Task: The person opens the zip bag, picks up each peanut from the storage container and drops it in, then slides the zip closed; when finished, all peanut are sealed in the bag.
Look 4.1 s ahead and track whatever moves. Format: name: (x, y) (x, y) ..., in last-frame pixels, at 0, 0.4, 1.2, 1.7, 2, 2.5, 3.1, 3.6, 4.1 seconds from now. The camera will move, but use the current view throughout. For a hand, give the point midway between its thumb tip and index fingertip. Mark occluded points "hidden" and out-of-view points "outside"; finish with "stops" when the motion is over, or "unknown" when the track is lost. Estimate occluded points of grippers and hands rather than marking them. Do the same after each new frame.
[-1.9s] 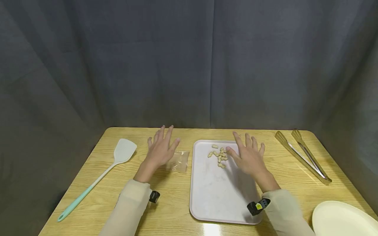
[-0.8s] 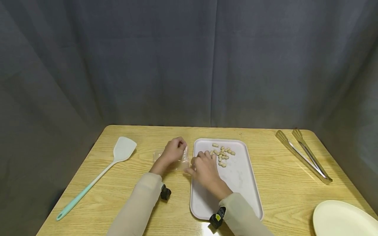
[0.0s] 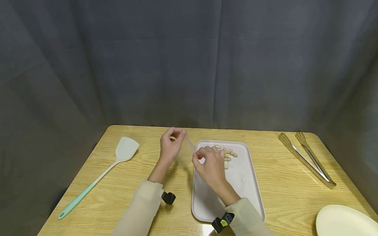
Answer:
clear plastic zip bag: (185, 153) (187, 152) (189, 154) (188, 153) (191, 154) (191, 159) stops
left hand: (187, 132) (187, 137) (190, 144) (190, 148) (185, 149) (189, 147) (196, 148) (195, 147) (193, 147)
right hand: (196, 154) (195, 153) (192, 149) (193, 149) (202, 149) (202, 150) (202, 148) (212, 146) (222, 162)

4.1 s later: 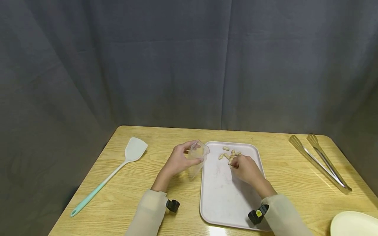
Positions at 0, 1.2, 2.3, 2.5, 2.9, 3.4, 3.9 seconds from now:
peanut in shell: (232, 165) (197, 147) hidden hidden hidden hidden hidden
peanut in shell: (236, 161) (236, 161) (236, 161) (236, 161) (234, 160) (224, 151) (201, 144)
right hand: (230, 164) (198, 144) (228, 152) (232, 157) (233, 159) (224, 149) (203, 144)

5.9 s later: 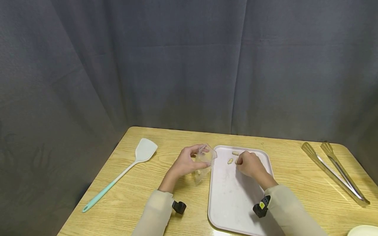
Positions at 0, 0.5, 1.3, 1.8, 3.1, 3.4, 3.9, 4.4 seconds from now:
peanut in shell: (237, 163) (238, 163) (214, 146) (203, 150) hidden hidden hidden hidden
peanut in shell: hidden hidden hidden hidden (252, 163) (251, 162) (250, 160) (244, 152)
right hand: (237, 164) (237, 162) (214, 145) (204, 148) (234, 146) (244, 154) (247, 159) (243, 151)

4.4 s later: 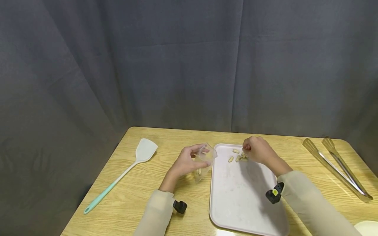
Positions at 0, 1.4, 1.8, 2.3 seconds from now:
peanut in shell: (244, 150) (205, 150) (204, 151) hidden
right hand: (243, 149) (206, 148) (205, 149) (225, 141)

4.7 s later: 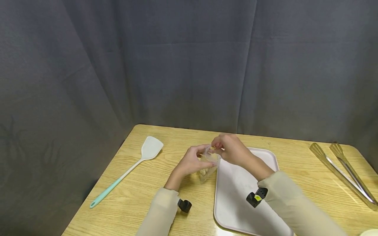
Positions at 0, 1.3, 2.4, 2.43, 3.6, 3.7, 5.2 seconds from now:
peanut in shell: hidden hidden (240, 159) (240, 159) (213, 150) (213, 150) hidden
right hand: (213, 148) (232, 146) (240, 158) (240, 158) (213, 148) (213, 148) (232, 158)

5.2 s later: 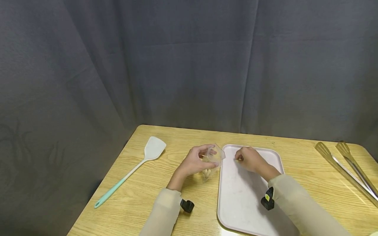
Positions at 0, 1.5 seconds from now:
peanut in shell: (239, 159) (214, 151)
right hand: (235, 158) (215, 149)

